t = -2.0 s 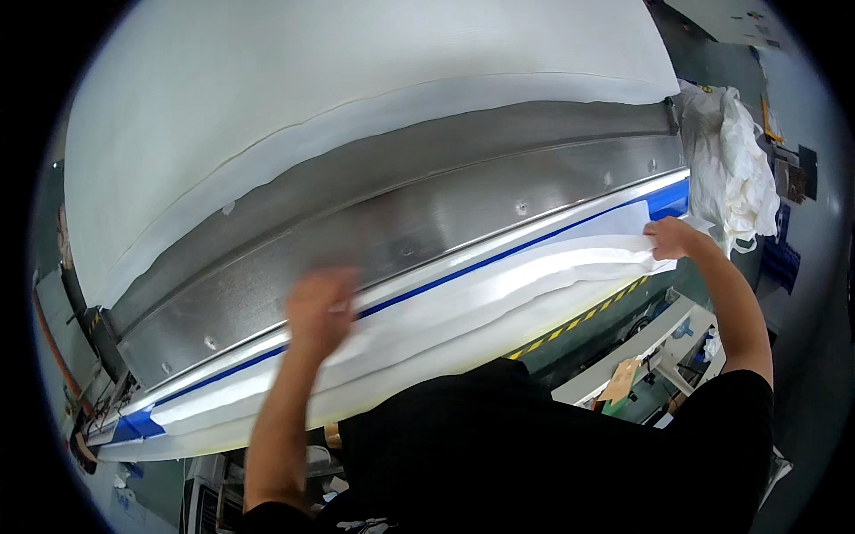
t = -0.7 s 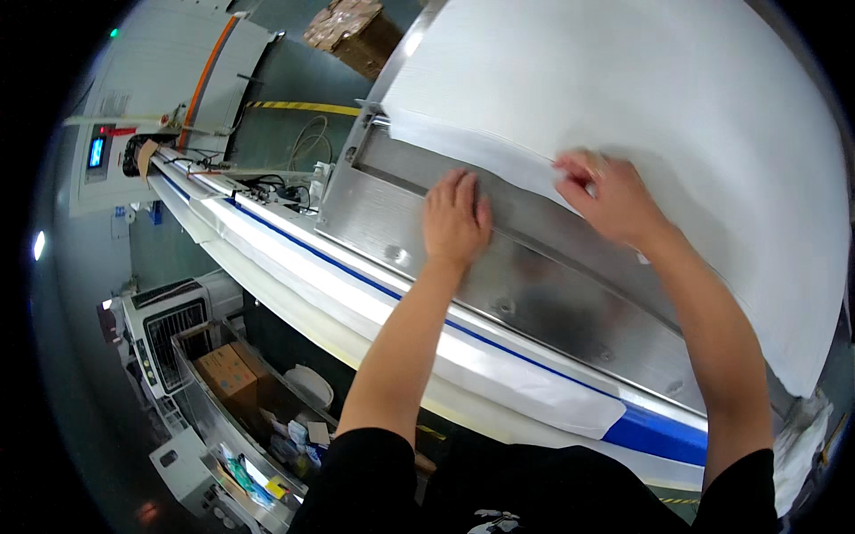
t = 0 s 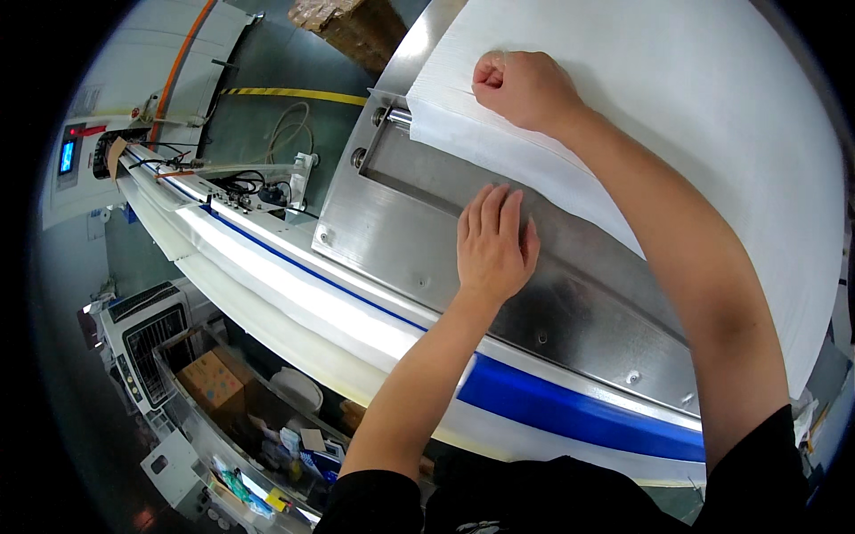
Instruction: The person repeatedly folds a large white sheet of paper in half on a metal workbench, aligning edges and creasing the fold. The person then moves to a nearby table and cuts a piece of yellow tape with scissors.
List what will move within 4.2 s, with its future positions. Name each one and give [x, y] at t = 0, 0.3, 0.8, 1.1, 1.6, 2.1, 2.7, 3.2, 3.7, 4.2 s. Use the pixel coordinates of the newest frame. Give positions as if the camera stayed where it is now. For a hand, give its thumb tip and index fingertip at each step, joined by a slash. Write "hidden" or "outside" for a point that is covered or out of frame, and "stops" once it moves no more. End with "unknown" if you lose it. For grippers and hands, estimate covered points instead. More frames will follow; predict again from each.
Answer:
bundle of folded white paper: hidden hidden [573, 172] [607, 230] [643, 268] [656, 309] [685, 322] [581, 427] [558, 423] [576, 413]
left hand: [526, 224]/[518, 192] [456, 141]/[446, 101] [444, 136]/[443, 104] [408, 162]/[423, 132] [388, 114]/[404, 109] [328, 115]/[332, 104] [317, 92]/[337, 85] [282, 313]/[288, 306] [308, 305]/[303, 302] [543, 305]/[551, 288]
right hand: [483, 87]/[486, 85] [486, 84]/[490, 79] [485, 84]/[489, 77] [587, 206]/[598, 198] [772, 354]/[766, 358] [782, 401]/[782, 393] [797, 425]/[802, 410] [748, 475]/[749, 465] [736, 472]/[735, 471] [719, 474]/[718, 473]

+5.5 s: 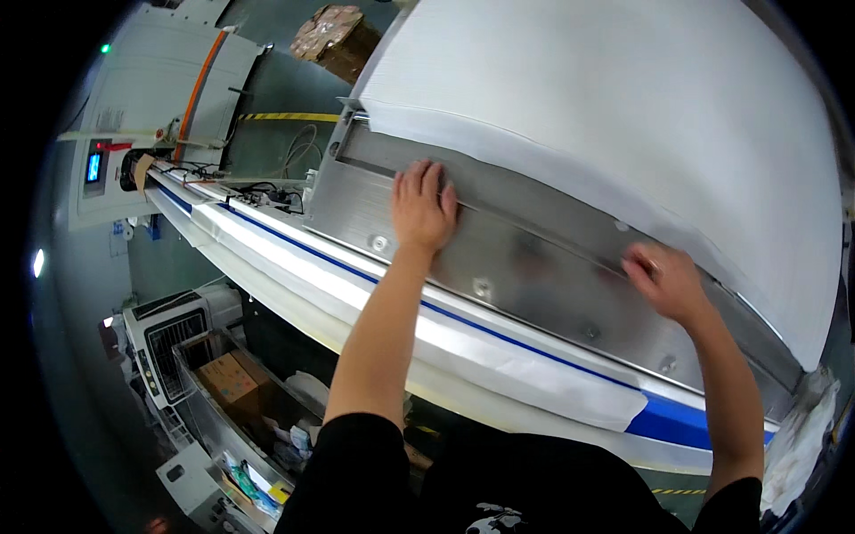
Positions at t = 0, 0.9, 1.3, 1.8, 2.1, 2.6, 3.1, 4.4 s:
bundle of folded white paper: hidden hidden [501, 133] [638, 223] [673, 255] [708, 283] [711, 266] [565, 392]
left hand: [448, 187]/[437, 166] [459, 187]/[447, 160] [404, 127]/[408, 98] [362, 141]/[384, 110] [348, 117]/[353, 111] [328, 118]/[331, 110] [336, 101]/[348, 96] [293, 243]/[288, 239]
right hand: [631, 268]/[635, 266] [428, 80]/[435, 76] [421, 79]/[429, 76] [688, 241]/[693, 243] [780, 321]/[776, 328] [801, 382]/[802, 367] [810, 393]/[814, 377] [752, 463]/[751, 462]

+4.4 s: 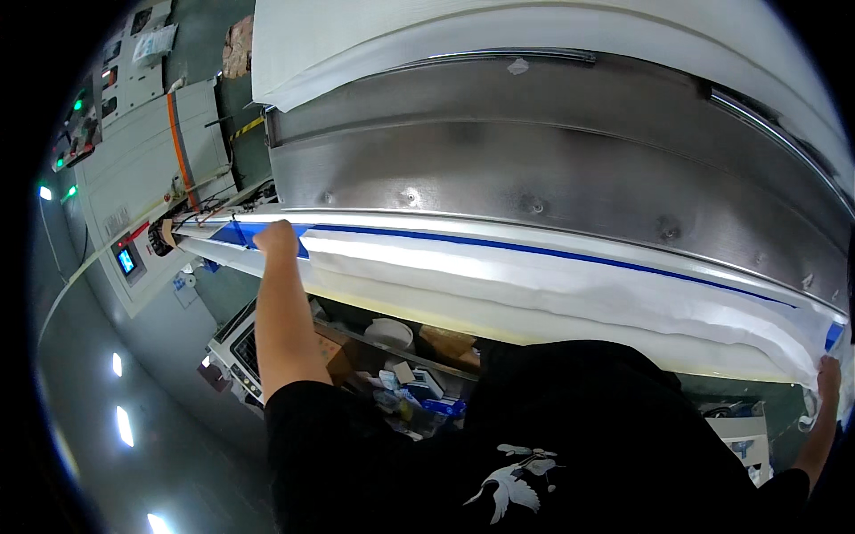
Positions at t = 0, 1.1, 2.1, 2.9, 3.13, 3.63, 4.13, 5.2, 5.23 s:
bundle of folded white paper: [568, 287] [648, 284] [269, 236] [269, 236] [269, 236] [269, 236] [269, 236] hidden hidden
left hand: [284, 232]/[282, 229] [678, 263]/[693, 259] [575, 165]/[584, 153] [463, 167]/[464, 148] [440, 163]/[440, 145] [376, 124]/[359, 111] [380, 120]/[362, 106] [295, 99]/[277, 83] [295, 100]/[276, 83]
right hand: [825, 363]/[824, 361] [808, 344]/[813, 331] unknown

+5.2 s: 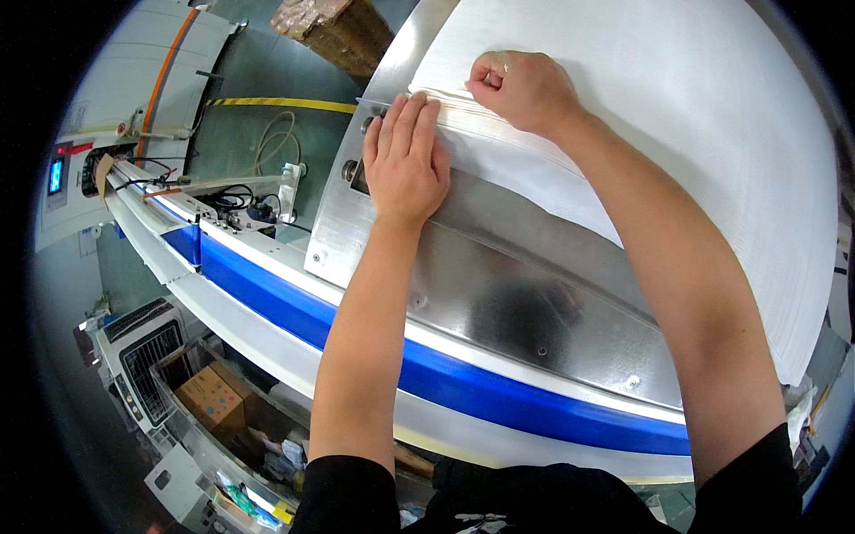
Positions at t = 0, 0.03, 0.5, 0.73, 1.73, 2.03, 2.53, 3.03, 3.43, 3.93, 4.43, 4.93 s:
bundle of folded white paper: hidden hidden [560, 167] [601, 221] [651, 303] [635, 301] [679, 316] [583, 435] [571, 420] [622, 428] [559, 415] [559, 415]
left hand: [434, 138]/[434, 99] [434, 139]/[434, 100] [432, 141]/[436, 111] [419, 157]/[427, 131] [324, 119]/[326, 111] [282, 128]/[286, 119] [277, 135]/[296, 123] [295, 339]/[295, 334] [288, 305]/[279, 297] [614, 351]/[619, 340] [541, 309]/[538, 294] [504, 219]/[499, 193]
right hand: [476, 83]/[482, 81] [476, 83]/[483, 80] [469, 84]/[476, 79] [486, 125]/[491, 113] [782, 382]/[782, 377] [778, 384]/[782, 373] [795, 422]/[801, 409] [739, 466]/[739, 461] [733, 463]/[733, 461] [706, 467]/[707, 452] [694, 436]/[700, 424] [681, 335]/[684, 324]

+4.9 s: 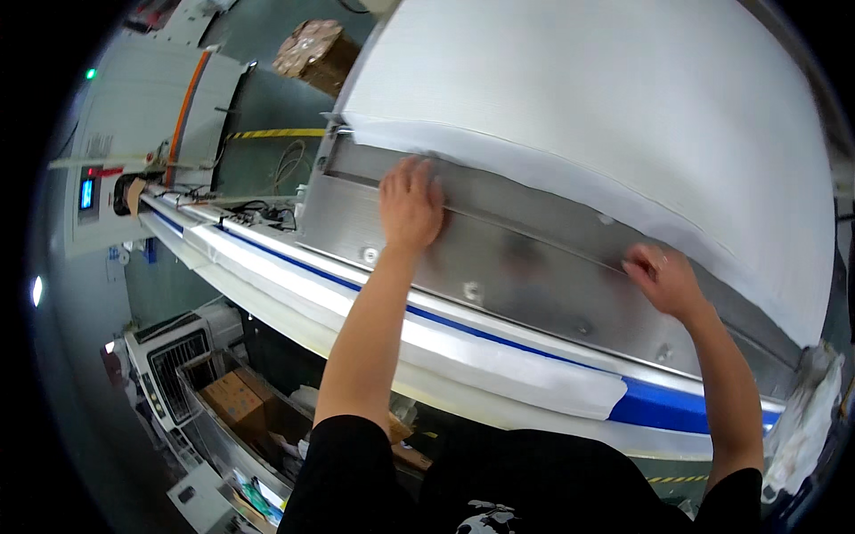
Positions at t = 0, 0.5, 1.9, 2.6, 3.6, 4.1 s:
bundle of folded white paper: hidden hidden [537, 176] [638, 240] [662, 257] [568, 400]
left hand: [439, 186]/[431, 166] [447, 188]/[435, 168] [378, 150]/[380, 130] [331, 134]/[335, 131] [292, 124]/[306, 118] [274, 286]/[277, 283]
right hand: [635, 271]/[639, 262] [401, 98]/[410, 94] [409, 113]/[414, 106] [773, 295]/[772, 299] [821, 368]/[824, 352] [779, 439]/[778, 428]

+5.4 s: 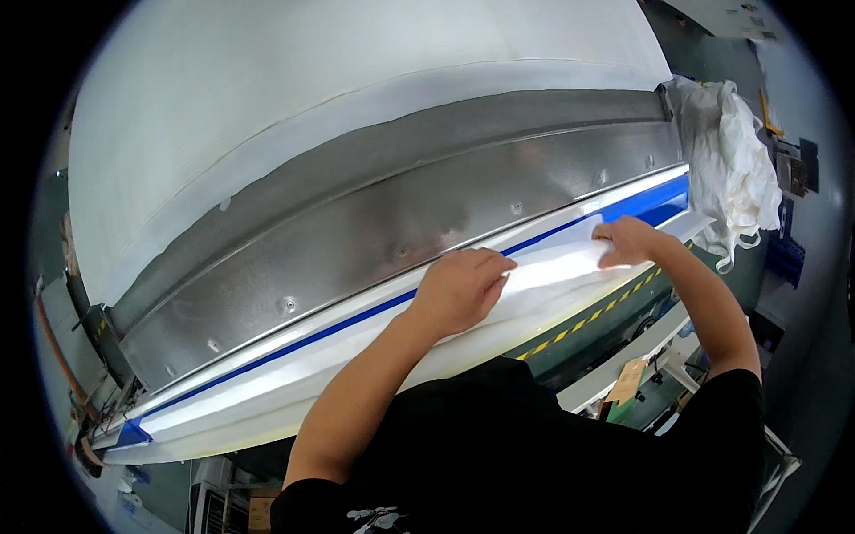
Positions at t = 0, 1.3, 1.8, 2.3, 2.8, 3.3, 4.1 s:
bundle of folded white paper: [394, 334] [176, 416] [176, 416] [176, 416] hidden hidden hidden
bundle of folded white paper: hidden hidden hidden [170, 230] [279, 157] [417, 116] [326, 170]
left hand: [491, 281]/[499, 264] [171, 289]/[156, 284] [121, 285]/[100, 282] [124, 294]/[111, 283] [121, 311]/[116, 280] [110, 311]/[108, 303] [93, 368]/[93, 353]
right hand: [607, 261]/[598, 237] [105, 253]/[108, 244] [106, 244]/[108, 237] [112, 265]/[113, 254] [464, 68]/[480, 78] [657, 92]/[654, 86] [732, 131]/[725, 114]

